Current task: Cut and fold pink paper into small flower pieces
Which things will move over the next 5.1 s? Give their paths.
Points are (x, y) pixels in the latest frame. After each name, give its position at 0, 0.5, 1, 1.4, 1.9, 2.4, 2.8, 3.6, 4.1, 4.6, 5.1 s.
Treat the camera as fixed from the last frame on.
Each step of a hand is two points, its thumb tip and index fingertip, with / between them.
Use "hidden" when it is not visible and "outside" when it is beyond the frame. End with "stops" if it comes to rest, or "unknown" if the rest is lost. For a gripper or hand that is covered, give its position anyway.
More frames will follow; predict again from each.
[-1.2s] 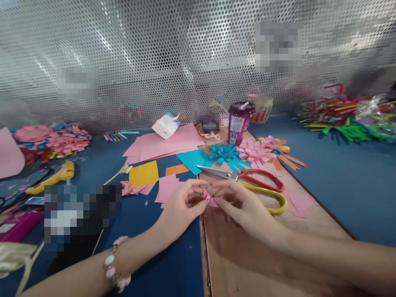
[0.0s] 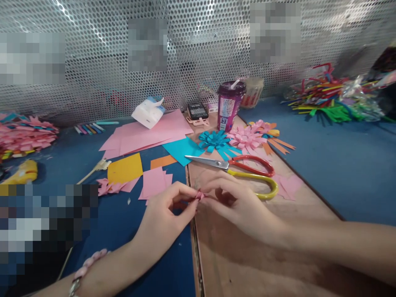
right hand: (204, 197)/(200, 197) (204, 197)/(201, 197) (205, 199)/(201, 198) (205, 199)/(201, 199) (205, 199)/(202, 199) (207, 197)/(203, 199) (205, 196)/(204, 200) (203, 196)/(204, 200) (202, 197)/(204, 201) (206, 199)/(207, 200) (208, 198)/(206, 197)

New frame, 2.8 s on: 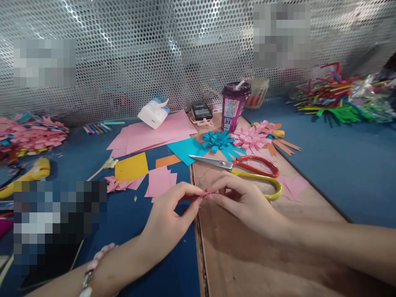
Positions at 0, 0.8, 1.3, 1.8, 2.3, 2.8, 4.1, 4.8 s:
small folded pink paper piece: (206, 194) (205, 196) (204, 196) (203, 194) (203, 195) (203, 198) (204, 197) (208, 203)
left hand: (199, 199)/(204, 195) (199, 198)/(204, 198) (201, 200)/(203, 197) (205, 197)/(197, 195) (206, 200)/(202, 197) (208, 205)/(203, 201) (205, 195)/(201, 196) (198, 187)/(197, 189)
right hand: (209, 195)/(208, 199) (208, 194)/(209, 198) (206, 195)/(209, 200) (211, 198)/(212, 199) (212, 197)/(210, 196) (215, 199)/(214, 204) (214, 201)/(211, 204) (218, 197)/(215, 204)

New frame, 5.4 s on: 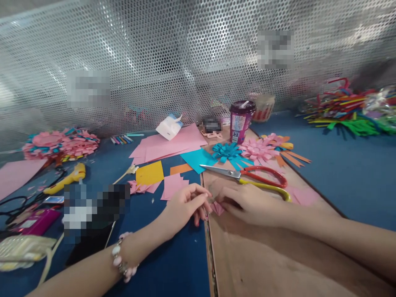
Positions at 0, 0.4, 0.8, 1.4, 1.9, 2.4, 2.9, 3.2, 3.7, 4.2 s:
small folded pink paper piece: (217, 208) (217, 207) (217, 206) (215, 203) (215, 201) (212, 201) (214, 203) stops
left hand: (209, 194)/(210, 197) (209, 196)/(209, 198) (210, 196)/(212, 200) (216, 202)/(209, 194) (216, 204)/(213, 202) (216, 205)/(211, 206) (215, 210)/(215, 207) stops

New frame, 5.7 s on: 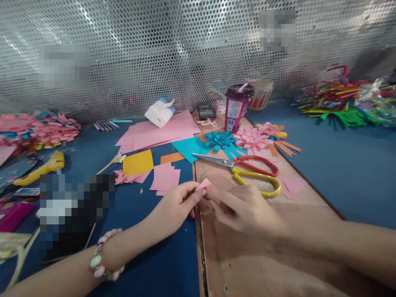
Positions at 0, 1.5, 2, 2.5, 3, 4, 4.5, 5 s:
small folded pink paper piece: (205, 186) (207, 200) (209, 205) (206, 199) (205, 193) (212, 209) (214, 212) (213, 215)
left hand: (206, 190)/(211, 197) (208, 195)/(211, 209) (209, 201)/(212, 213) (207, 195)/(209, 209) (209, 193)/(205, 207) (212, 213)/(213, 218) (214, 215)/(216, 219) (213, 220)/(215, 224)
right hand: (217, 200)/(208, 195) (215, 199)/(215, 204) (217, 201)/(219, 208) (219, 203)/(218, 208) (217, 209)/(211, 203) (212, 209)/(223, 220) (211, 205)/(222, 219) (209, 211)/(222, 226)

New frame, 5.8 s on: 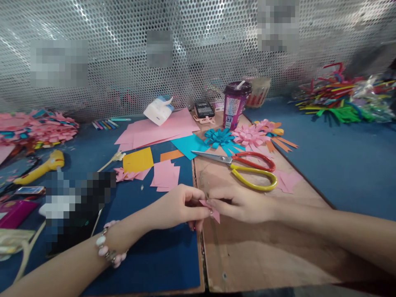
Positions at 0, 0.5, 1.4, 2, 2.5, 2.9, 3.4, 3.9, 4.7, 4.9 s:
small folded pink paper piece: (211, 210) (210, 207) (207, 196) (208, 190) (206, 194) (186, 177) hidden hidden hidden hidden
small pink paper square: (162, 174) (162, 174) (162, 174) (162, 174) (162, 174) (162, 174) (162, 174) (164, 172) (165, 168) (170, 163)
left hand: (212, 213)/(214, 218) (210, 211)/(208, 215) (204, 186)/(199, 203) (212, 199)/(210, 187) (207, 198)/(209, 190) (185, 179)/(185, 178) (151, 173)/(152, 163) (165, 177)/(167, 166) (171, 173)/(172, 161) (171, 170)/(169, 155)
right hand: (207, 203)/(218, 219) (208, 202)/(218, 218) (209, 203)/(208, 193) (215, 193)/(213, 195) (215, 199)/(212, 203) (214, 193)/(207, 193) (212, 195)/(203, 195) stops

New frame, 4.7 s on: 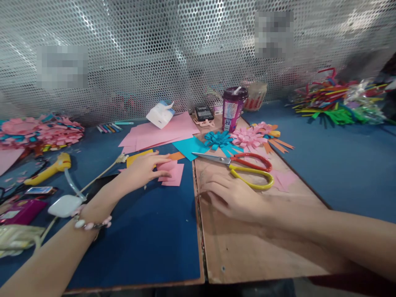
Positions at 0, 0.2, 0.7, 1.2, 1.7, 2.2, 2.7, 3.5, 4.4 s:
small pink paper square: (167, 168) (172, 163) (169, 158) (204, 192) (205, 191) (202, 181) (200, 175) (206, 179) (208, 184)
left hand: (173, 173)/(173, 162) (173, 170)/(171, 157) (172, 159)/(169, 155) (202, 179)/(208, 194) (206, 192)/(201, 198) (198, 180)/(199, 182) (193, 175)/(197, 176) (199, 180)/(203, 168) (202, 187)/(199, 176)
right hand: (211, 193)/(203, 194) (211, 193)/(203, 194) (212, 193)/(203, 194) (213, 181)/(205, 165) (209, 176)/(206, 175) (214, 173)/(214, 172) (211, 172)/(210, 170) (212, 174)/(209, 173) (207, 180)/(207, 180)

